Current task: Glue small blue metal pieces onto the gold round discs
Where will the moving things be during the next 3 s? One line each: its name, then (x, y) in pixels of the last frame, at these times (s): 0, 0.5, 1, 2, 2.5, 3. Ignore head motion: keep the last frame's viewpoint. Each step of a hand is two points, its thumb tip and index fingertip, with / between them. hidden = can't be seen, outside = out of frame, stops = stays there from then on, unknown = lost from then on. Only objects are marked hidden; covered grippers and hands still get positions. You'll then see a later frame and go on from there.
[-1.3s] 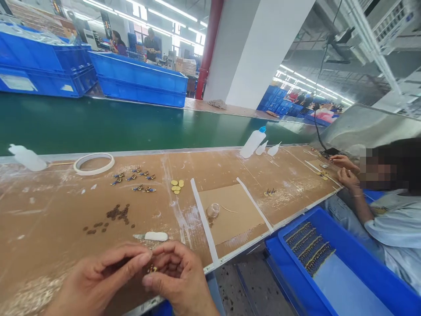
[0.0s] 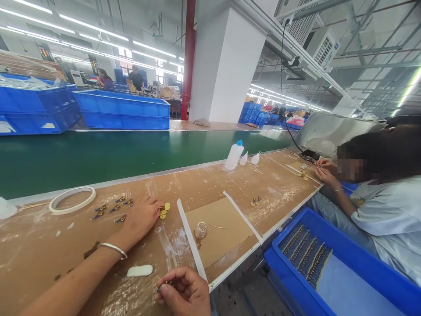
small blue metal piece: (161, 287) (159, 289) (160, 292) outside outside outside
gold round disc: hidden hidden (149, 234) outside outside outside
left hand: (159, 209)/(161, 208) (161, 208)/(158, 211) (149, 232)/(148, 233) unknown
right hand: (163, 286)/(162, 282) (162, 286)/(161, 280) (165, 286)/(167, 284) outside outside outside

